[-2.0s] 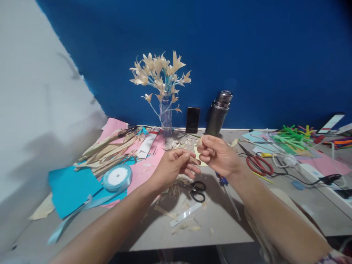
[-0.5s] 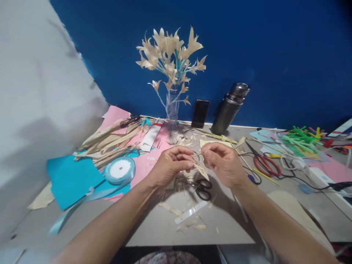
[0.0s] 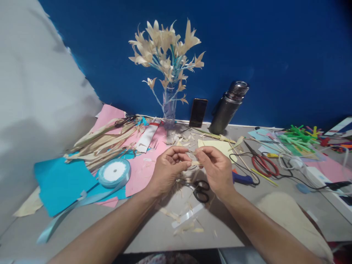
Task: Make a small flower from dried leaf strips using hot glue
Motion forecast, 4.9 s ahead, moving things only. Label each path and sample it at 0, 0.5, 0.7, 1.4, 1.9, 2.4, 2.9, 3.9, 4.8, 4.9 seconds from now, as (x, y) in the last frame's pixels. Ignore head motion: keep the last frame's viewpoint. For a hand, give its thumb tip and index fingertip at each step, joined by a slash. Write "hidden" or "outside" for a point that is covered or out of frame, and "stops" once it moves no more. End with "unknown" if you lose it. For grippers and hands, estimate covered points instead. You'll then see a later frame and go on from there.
left hand: (192, 163)/(186, 152) (189, 160)/(185, 148) (188, 159)/(186, 150) (189, 159)/(188, 158) (188, 162)/(189, 161) (188, 160)/(187, 164) (188, 163)/(189, 166) (190, 165)/(192, 168) (193, 170)/(194, 170) (192, 169)/(193, 171)
right hand: (198, 151)/(197, 153) (196, 153)/(195, 156) (196, 153)/(195, 157) (195, 155)/(193, 159) (194, 159)/(194, 153) (196, 162)/(193, 156) (197, 163)/(191, 158) (198, 164)/(194, 161) stops

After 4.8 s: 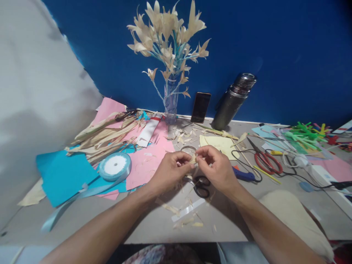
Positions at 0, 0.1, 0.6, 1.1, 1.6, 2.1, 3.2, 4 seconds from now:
left hand: (194, 166)/(195, 165) (193, 164)/(194, 166) (193, 160)/(192, 161) (197, 162)/(195, 162) (195, 162)/(195, 161) (189, 156)/(188, 156) (191, 159)/(192, 161) (192, 157)/(186, 159)
right hand: (199, 159)/(196, 155) (199, 159)/(196, 156) (197, 158)/(199, 150) (196, 161)/(196, 158) (197, 156)/(200, 159) (193, 163)/(194, 156) (200, 155)/(198, 159) (192, 161)/(195, 161)

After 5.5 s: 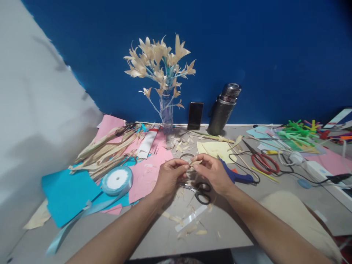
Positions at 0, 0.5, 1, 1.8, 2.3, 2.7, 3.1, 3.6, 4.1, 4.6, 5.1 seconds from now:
small dried leaf flower: (193, 165) (193, 165) (191, 162) (175, 148) (184, 151) (193, 163) stops
left hand: (191, 167)/(186, 165) (190, 167)/(188, 172) (190, 162)/(186, 169) (180, 155)/(175, 160) (186, 161)/(181, 164) (194, 167)/(188, 173) (195, 170)/(192, 172) (192, 169)/(191, 175) (191, 169)/(192, 169) stops
right hand: (193, 166)/(193, 163) (194, 166)/(193, 164) (195, 166)/(192, 162) (205, 153)/(208, 155) (227, 139)/(221, 144) (195, 162)/(198, 167) stops

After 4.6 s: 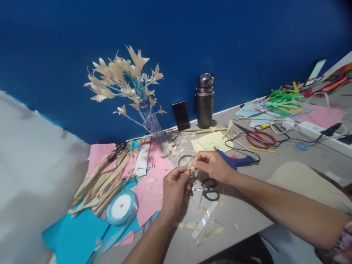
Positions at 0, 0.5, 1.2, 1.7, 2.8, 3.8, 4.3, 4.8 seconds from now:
small dried leaf flower: (191, 167) (190, 166) (211, 134) (203, 142) (200, 143) (202, 124) (190, 145) (192, 145)
left hand: (190, 170)/(188, 171) (190, 171)/(189, 174) (171, 164)/(171, 177) (191, 170)/(194, 170) (193, 166)/(196, 167) (169, 150)/(170, 151) (177, 150)/(178, 156) (190, 149)/(189, 155)
right hand: (192, 163)/(196, 167) (192, 163)/(197, 169) (217, 131)/(219, 136) (207, 139)/(210, 145) (205, 140)/(208, 146) (209, 122)/(215, 127) (193, 141)/(198, 146) (196, 140)/(198, 146)

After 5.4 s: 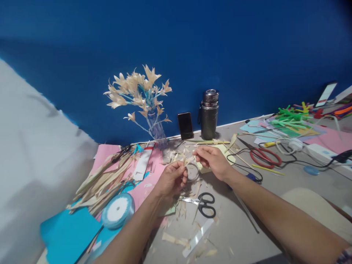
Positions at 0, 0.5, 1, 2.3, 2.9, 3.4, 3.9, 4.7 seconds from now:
small dried leaf flower: (188, 161) (191, 166) (172, 156) (169, 154) (184, 166) (187, 164) (187, 163) (185, 164)
left hand: (188, 166)/(183, 170) (189, 168)/(186, 173) (175, 159)/(173, 162) (171, 160)/(168, 158) (185, 165)/(181, 168) (184, 165)/(180, 167) (189, 169)/(186, 170) (186, 172)/(183, 172)
right hand: (196, 148)/(193, 155) (189, 159)/(196, 169) (201, 138)/(202, 144) (186, 156)/(187, 159) (192, 165)/(188, 165) (191, 166)/(189, 161) (191, 165)/(192, 166) (189, 168)/(190, 167)

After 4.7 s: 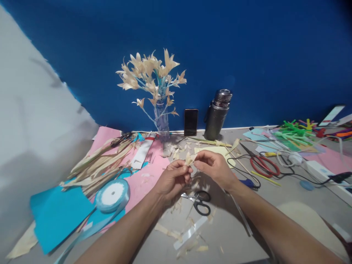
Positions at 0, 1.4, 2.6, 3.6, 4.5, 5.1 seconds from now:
small dried leaf flower: (189, 160) (194, 165) (193, 163) (190, 162) (182, 159) (190, 164)
left hand: (190, 168)/(186, 168) (190, 172)/(187, 172) (190, 166)/(188, 168) (190, 165)/(187, 169) (184, 163)/(183, 166) (189, 167)/(188, 171)
right hand: (193, 164)/(193, 163) (190, 173)/(193, 170) (190, 169)/(191, 165) (244, 189)/(236, 181) (189, 207)/(191, 209) (209, 170)/(207, 172)

